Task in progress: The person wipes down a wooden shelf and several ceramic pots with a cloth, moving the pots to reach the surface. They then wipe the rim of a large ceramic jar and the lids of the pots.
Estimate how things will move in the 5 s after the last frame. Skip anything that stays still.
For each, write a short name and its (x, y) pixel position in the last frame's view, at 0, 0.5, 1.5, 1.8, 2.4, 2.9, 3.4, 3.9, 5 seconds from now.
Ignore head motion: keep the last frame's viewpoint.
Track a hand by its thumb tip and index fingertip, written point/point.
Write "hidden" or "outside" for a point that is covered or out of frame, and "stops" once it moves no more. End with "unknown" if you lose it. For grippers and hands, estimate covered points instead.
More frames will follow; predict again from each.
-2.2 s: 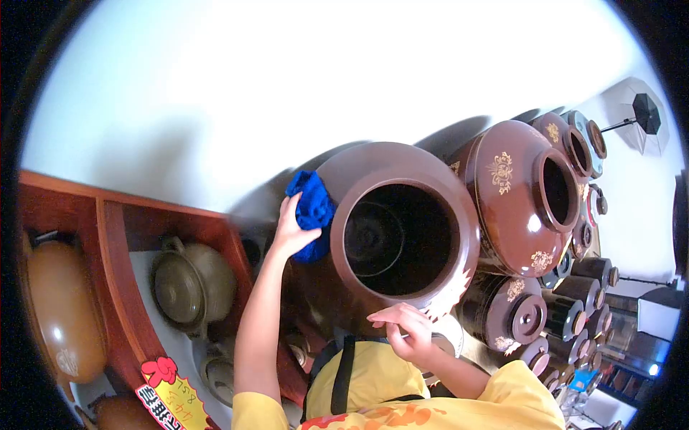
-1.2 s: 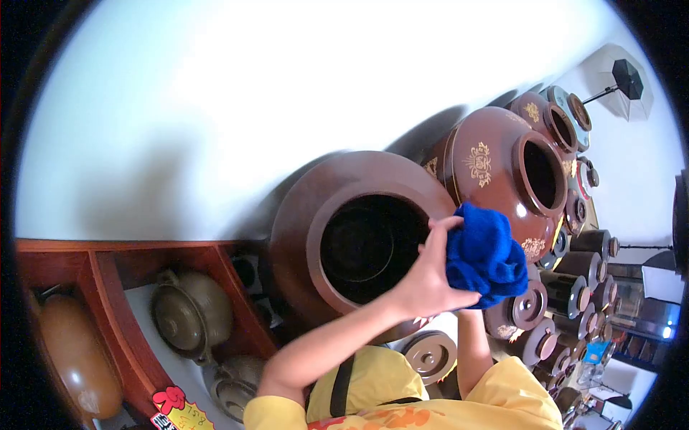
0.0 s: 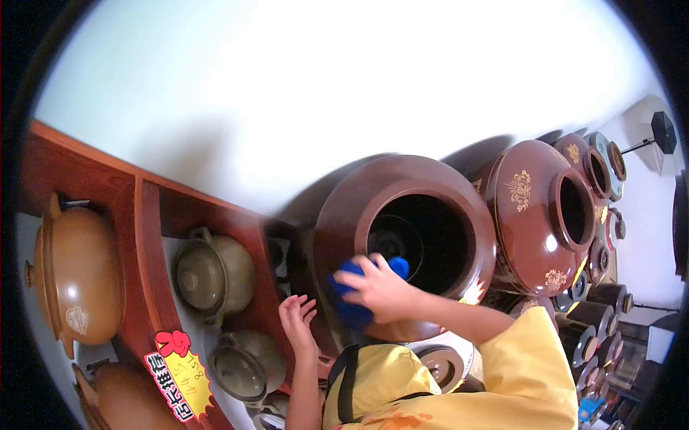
blue cloth: (357, 288) (485, 253) (331, 364) (307, 365) (291, 365) (289, 349) (271, 338) (278, 334) (278, 336)
left hand: (294, 302)/(296, 296) (298, 315)/(301, 310) (325, 372)/(316, 352) (302, 374)/(293, 357) (282, 384)/(279, 371) (283, 364)/(279, 357) (267, 339)/(263, 337) (279, 340)/(267, 341) (296, 334)/(275, 338)
right hand: (374, 308)/(352, 296) (489, 271)/(496, 247) (338, 358)/(345, 351) (315, 367)/(316, 355) (304, 325)/(297, 318) (268, 316)/(267, 312) (232, 329)/(228, 331) (243, 321)/(248, 321) (228, 327)/(233, 327)

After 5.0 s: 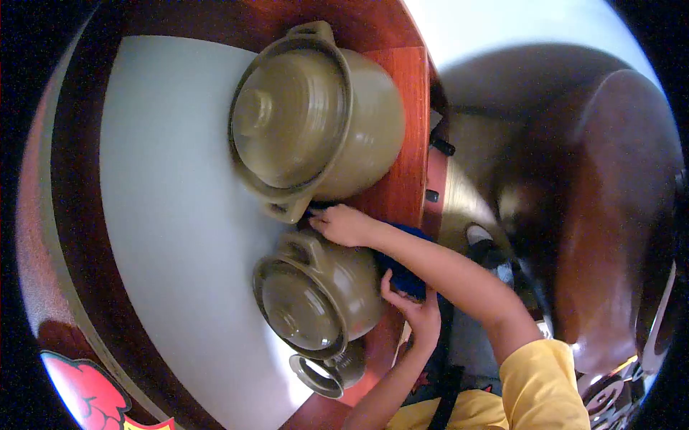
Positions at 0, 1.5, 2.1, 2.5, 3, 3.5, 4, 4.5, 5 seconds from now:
blue cloth: (399, 271) (406, 235) (433, 309) (410, 326) (354, 317) (366, 347) (391, 366) (387, 374) outside
left hand: (433, 280)/(392, 272) (440, 282)/(408, 263) (436, 349)/(415, 335) (397, 368)/(378, 356) (337, 392)/(315, 383) (351, 384)/(336, 377) (379, 412)/(365, 408) outside outside
right hand: (312, 225)/(319, 225) (299, 212)/(297, 202) (388, 239)/(388, 230) (426, 273)/(430, 244) (348, 268)/(351, 234) (391, 292)/(385, 272) (428, 298)/(393, 298) (438, 296)/(405, 287) (421, 410)/(412, 394)

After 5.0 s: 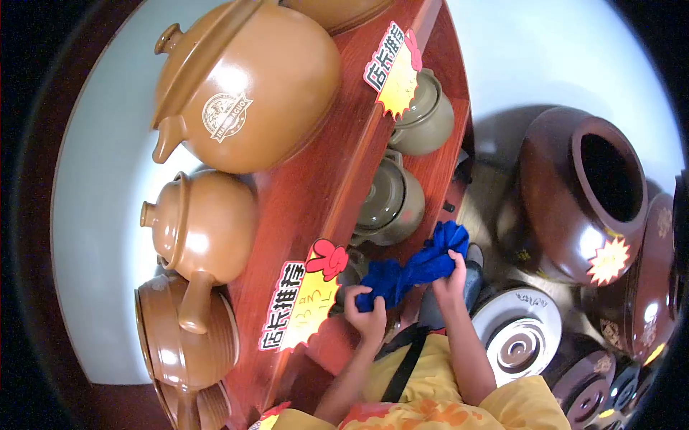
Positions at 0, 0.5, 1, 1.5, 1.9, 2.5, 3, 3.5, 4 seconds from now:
blue cloth: (413, 270) (385, 233) (414, 275) (387, 254) (379, 227) (375, 216) (378, 208) (373, 226) (379, 239)
left hand: (376, 297)/(367, 290) (368, 290)/(356, 281) (374, 299)/(368, 292) (340, 264)/(327, 256) (345, 233)/(336, 227) (335, 221)/(323, 218) (345, 217)/(336, 214) (326, 247)/(314, 246) (351, 283)/(344, 280)
right hand: (450, 248)/(444, 236) (365, 264)/(347, 224) (443, 255)/(442, 238) (429, 243)/(439, 225) (414, 208)/(426, 202) (374, 179)/(381, 163) (371, 229)/(380, 224) (381, 214)/(388, 208) (386, 217)/(393, 208)

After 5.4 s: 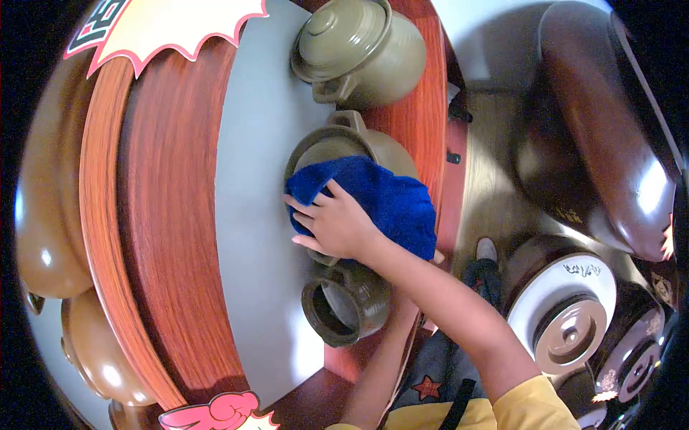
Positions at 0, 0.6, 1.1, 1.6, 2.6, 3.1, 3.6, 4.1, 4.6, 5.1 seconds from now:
blue cloth: (371, 202) (382, 204) (373, 202) (372, 209) (399, 227) (397, 224) (404, 197) (402, 233) (322, 274) (358, 258)
left hand: (410, 273)/(403, 259) (283, 225)/(276, 213) (299, 228)/(289, 216) (268, 242)/(285, 219) (291, 227)/(288, 219) (307, 234)/(287, 218) (306, 231)/(289, 217) (386, 283)/(370, 276) (256, 296)/(263, 272) (323, 245)/(300, 239)
right hand: (300, 234)/(292, 207) (325, 224)/(319, 177) (306, 231)/(296, 204) (316, 247)/(318, 235) (341, 267)/(339, 255) (365, 188)/(370, 179) (375, 229)/(376, 201) (364, 292)/(354, 277) (341, 291)/(340, 254) (363, 289)/(372, 262)

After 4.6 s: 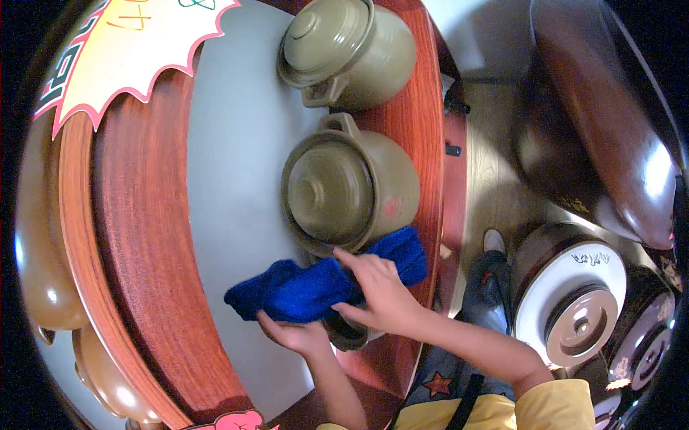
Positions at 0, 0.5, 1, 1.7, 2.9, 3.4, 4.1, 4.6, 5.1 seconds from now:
blue cloth: (323, 284) (359, 264) (368, 254) (370, 254) (330, 206) (345, 212) (350, 220) (333, 236) (293, 220)
left hand: (258, 309)/(264, 285) (324, 251)/(301, 247) (302, 238)/(286, 232) (345, 257)/(329, 249) (288, 185)/(289, 181) (317, 146)/(294, 153) (332, 185)/(333, 173) (274, 237)/(277, 230) (222, 238)/(237, 204)
right hand: (343, 301)/(339, 264) (365, 296)/(373, 269) (342, 292)/(329, 261) (413, 278)/(401, 251) (364, 208)/(357, 192) (379, 196)/(373, 181) (384, 223)/(377, 208) (381, 252)/(374, 238) (347, 223)/(344, 202)

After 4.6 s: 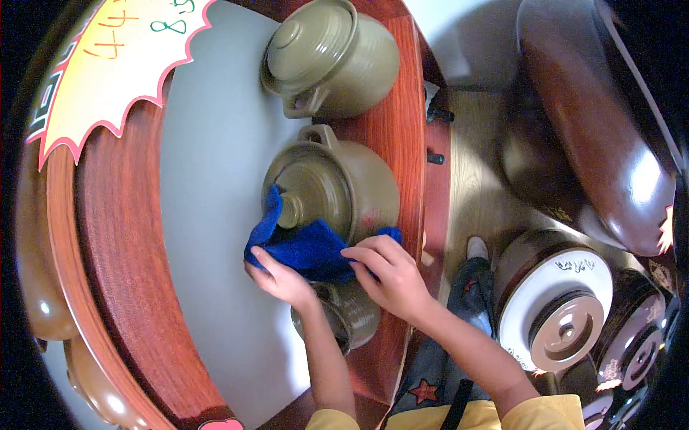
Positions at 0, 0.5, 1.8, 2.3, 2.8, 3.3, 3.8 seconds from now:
blue cloth: (311, 249) (269, 236) (369, 210) (358, 202) (341, 191) (374, 198) (371, 244)
left hand: (255, 249)/(258, 242) (203, 251)/(218, 218) (356, 189)/(344, 181) (315, 153)/(307, 155) (299, 151)/(292, 162) (360, 188)/(340, 177) (357, 257)/(338, 250)
right hand: (357, 265)/(350, 252) (319, 241)/(316, 221) (390, 197)/(388, 183) (385, 189)/(383, 174) (363, 202)/(358, 187) (391, 224)/(388, 211) (398, 238)/(396, 227)

